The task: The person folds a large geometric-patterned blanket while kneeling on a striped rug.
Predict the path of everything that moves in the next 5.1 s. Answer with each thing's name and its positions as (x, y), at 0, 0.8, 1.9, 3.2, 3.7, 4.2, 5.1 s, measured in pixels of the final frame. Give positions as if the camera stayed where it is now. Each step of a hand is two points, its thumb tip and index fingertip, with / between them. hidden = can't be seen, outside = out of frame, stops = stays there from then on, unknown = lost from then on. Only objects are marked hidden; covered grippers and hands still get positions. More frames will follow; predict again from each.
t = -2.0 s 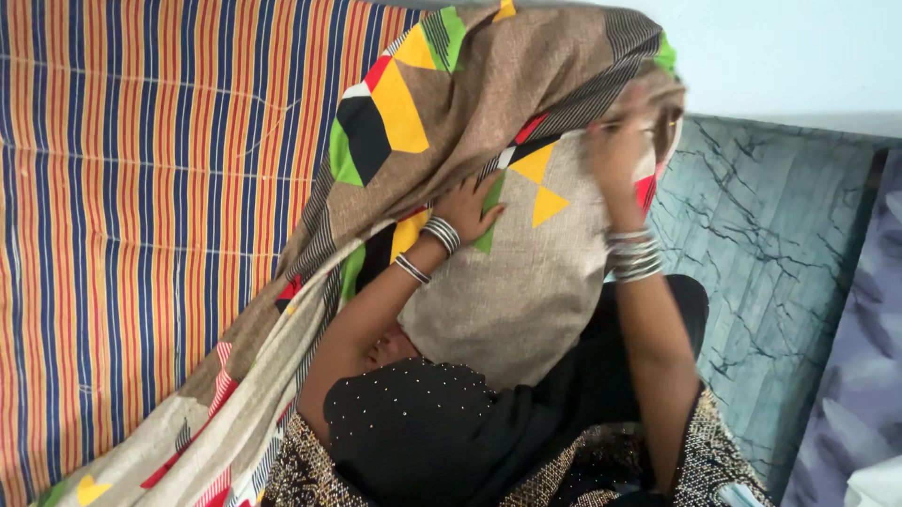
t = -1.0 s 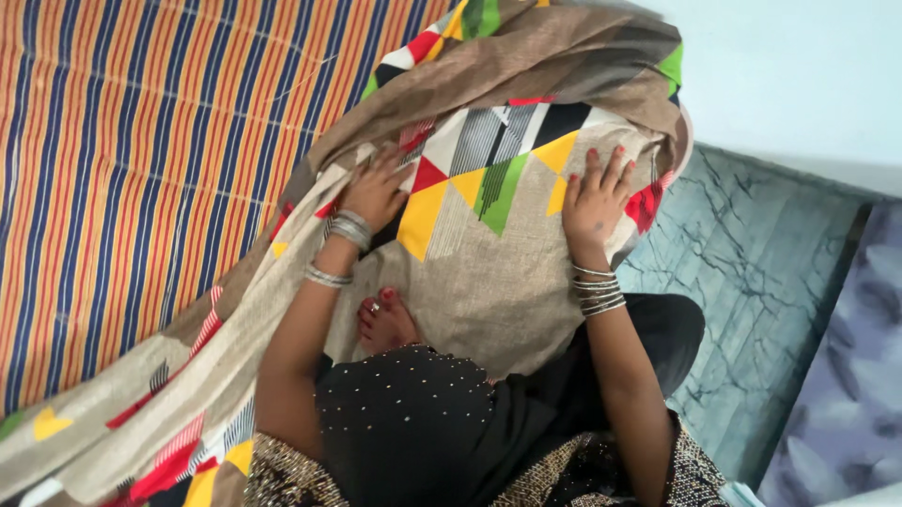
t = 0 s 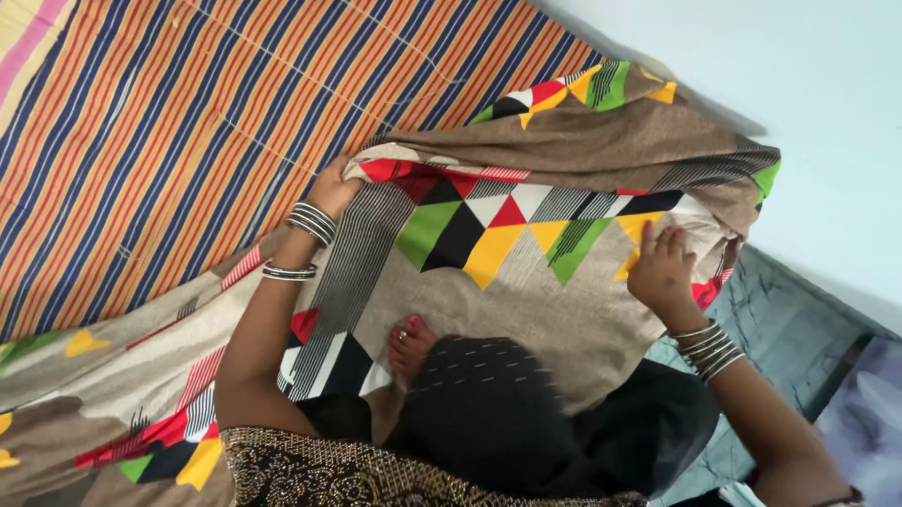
geometric-patterned blanket: (458, 268) (413, 240) (371, 297) (330, 294) (321, 280) (312, 284) (298, 226)
left hand: (364, 182)/(361, 161) (357, 93)/(375, 94) (319, 227)/(309, 204) (430, 173)/(414, 155) (425, 115)/(408, 70) (352, 144)/(330, 139) outside
right hand: (639, 264)/(653, 224) (617, 269)/(630, 220) (515, 149)/(515, 141) (493, 138)/(481, 115) (531, 17)/outside (523, 111)/(502, 95) (495, 49)/(479, 26)

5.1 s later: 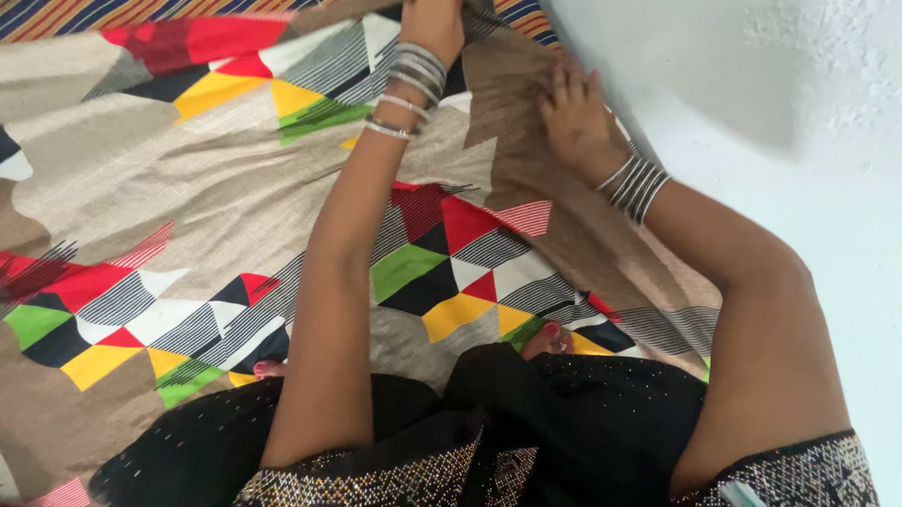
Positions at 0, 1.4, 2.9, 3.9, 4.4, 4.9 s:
geometric-patterned blanket: (289, 197) (329, 204) (291, 206) (173, 172) (165, 184) (167, 171)
left hand: (459, 3)/outside (554, 306)/(635, 347) (367, 497)/outside (364, 150)/(378, 129) (307, 194)/(354, 129) (320, 192)/(355, 140)
right hand: (547, 124)/(543, 96) (562, 162)/(558, 142) (560, 156)/(560, 144) (468, 199)/(439, 150) (468, 185)/(449, 151) (436, 181)/(441, 182)

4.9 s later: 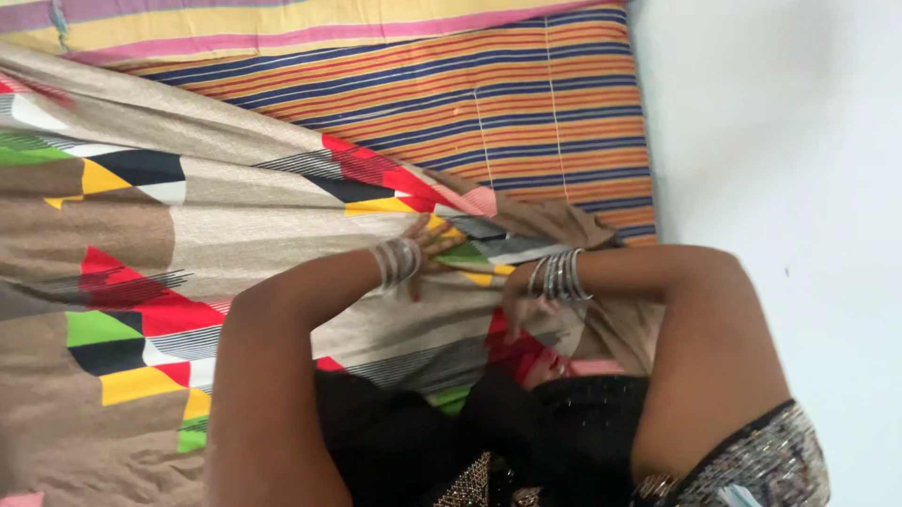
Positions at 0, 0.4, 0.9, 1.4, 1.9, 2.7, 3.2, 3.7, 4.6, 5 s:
geometric-patterned blanket: (282, 232) (288, 244) (289, 249) (274, 254) (288, 233) (302, 234) (292, 239) (286, 253) (281, 260) (279, 257)
left hand: (413, 304)/(457, 266) (447, 278)/(464, 255) (443, 277)/(459, 258) (440, 274)/(459, 255) (442, 270)/(463, 248) (473, 225)/(497, 202) (481, 246)/(491, 220) (479, 242)/(485, 217) (484, 247)/(483, 227) (489, 253)/(486, 235)
right hand: (509, 320)/(507, 316) (498, 311)/(521, 314) (504, 308)/(527, 309) (502, 304)/(520, 303) (522, 214)/(526, 192) (568, 157)/(571, 155) (525, 258)/(525, 250) (498, 224)/(505, 234) (522, 221)/(519, 236) (518, 247)/(520, 259)

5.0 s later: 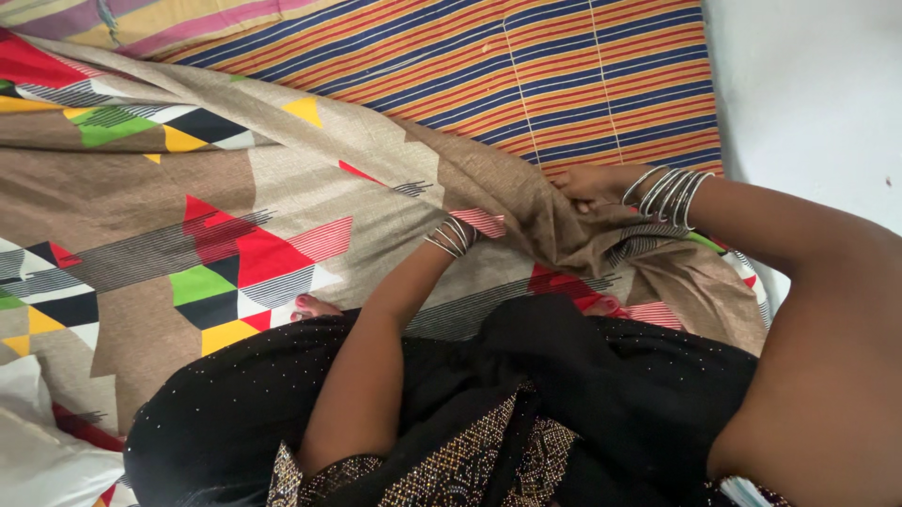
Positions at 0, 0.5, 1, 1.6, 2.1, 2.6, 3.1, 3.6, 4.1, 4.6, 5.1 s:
left hand: (525, 201)/(522, 183) (538, 213)/(533, 198) (545, 220)/(535, 209) (527, 154)/(526, 154) (498, 194)/(480, 193) (503, 218)/(497, 209) (486, 214)/(486, 204) (486, 145)/(476, 151) (551, 106)/(601, 60) (519, 122)/(509, 53) (520, 106)/(519, 100)
right hand: (559, 193)/(562, 205) (558, 157)/(558, 171) (541, 176)/(532, 186) (546, 182)/(543, 188) (533, 189)/(537, 202) (548, 230)/(550, 225) (530, 192)/(550, 203) (581, 126)/(604, 124) (561, 156)/(579, 112) (636, 90)/(627, 86) (591, 172)/(585, 136)

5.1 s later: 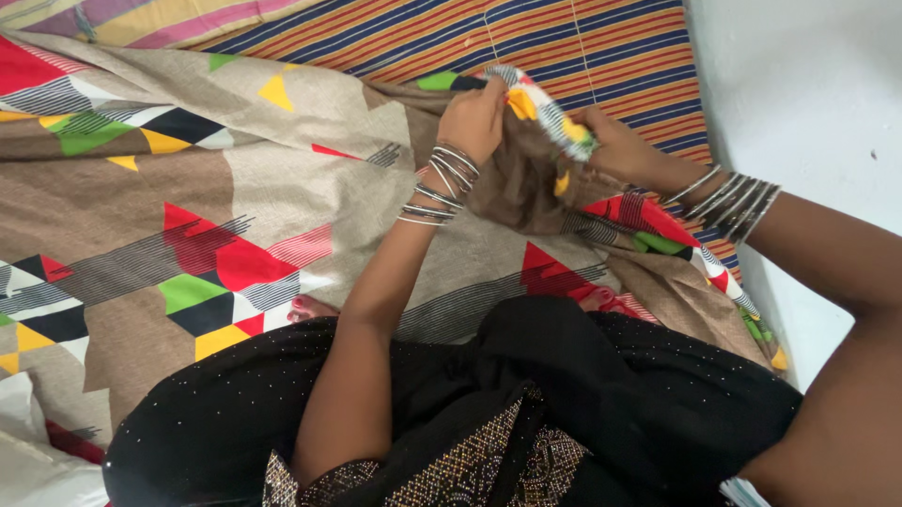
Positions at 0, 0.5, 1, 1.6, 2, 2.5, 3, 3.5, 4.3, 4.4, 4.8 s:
geometric-patterned blanket: (324, 211) (329, 206) (361, 195) (368, 190) (368, 189) (367, 180) (368, 177) (335, 186) (216, 173) (207, 170) (149, 154)
left hand: (503, 96)/(502, 90) (553, 55)/(558, 45) (564, 123)/(568, 73) (571, 157)/(569, 126) (528, 150)/(523, 127) (572, 122)/(564, 112) (557, 188)/(571, 137) (496, 181)/(513, 148) (347, 166)/(345, 153) (338, 183)/(337, 173) (360, 136)/(363, 131)
right hand: (578, 160)/(571, 125) (572, 189)/(600, 145) (632, 174)/(645, 154) (710, 134)/(719, 120) (665, 144)/(687, 101) (648, 124)/(665, 104) (683, 118)/(688, 78) (663, 112)/(672, 96) (589, 183)/(607, 157) (582, 185)/(601, 151) (494, 181)/(490, 114)

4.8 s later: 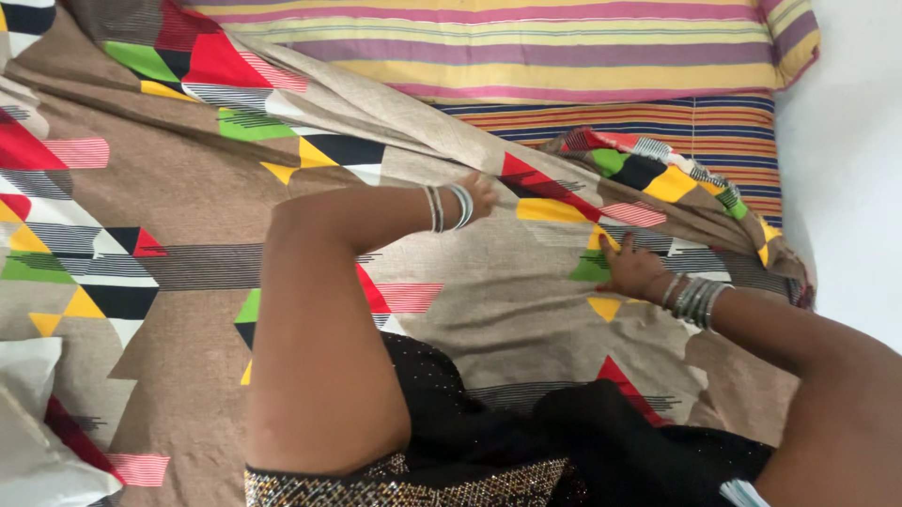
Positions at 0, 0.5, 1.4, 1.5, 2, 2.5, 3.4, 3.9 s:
geometric-patterned blanket: (296, 176) (302, 208) (327, 200) (331, 190) (362, 205) (384, 221) (418, 196) (453, 178)
left hand: (478, 216)/(480, 212) (497, 208)/(509, 200) (484, 205)/(487, 207) (483, 210)/(484, 210) (491, 233)/(487, 220) (511, 238)/(514, 227) (580, 175)/(562, 163) (623, 188)/(610, 143)
right hand: (595, 292)/(606, 234) (598, 287)/(599, 232) (607, 288)/(599, 239) (602, 287)/(595, 240) (601, 183)/(598, 180) (591, 198)/(583, 170) (677, 140)/(675, 133) (736, 111)/(735, 115)

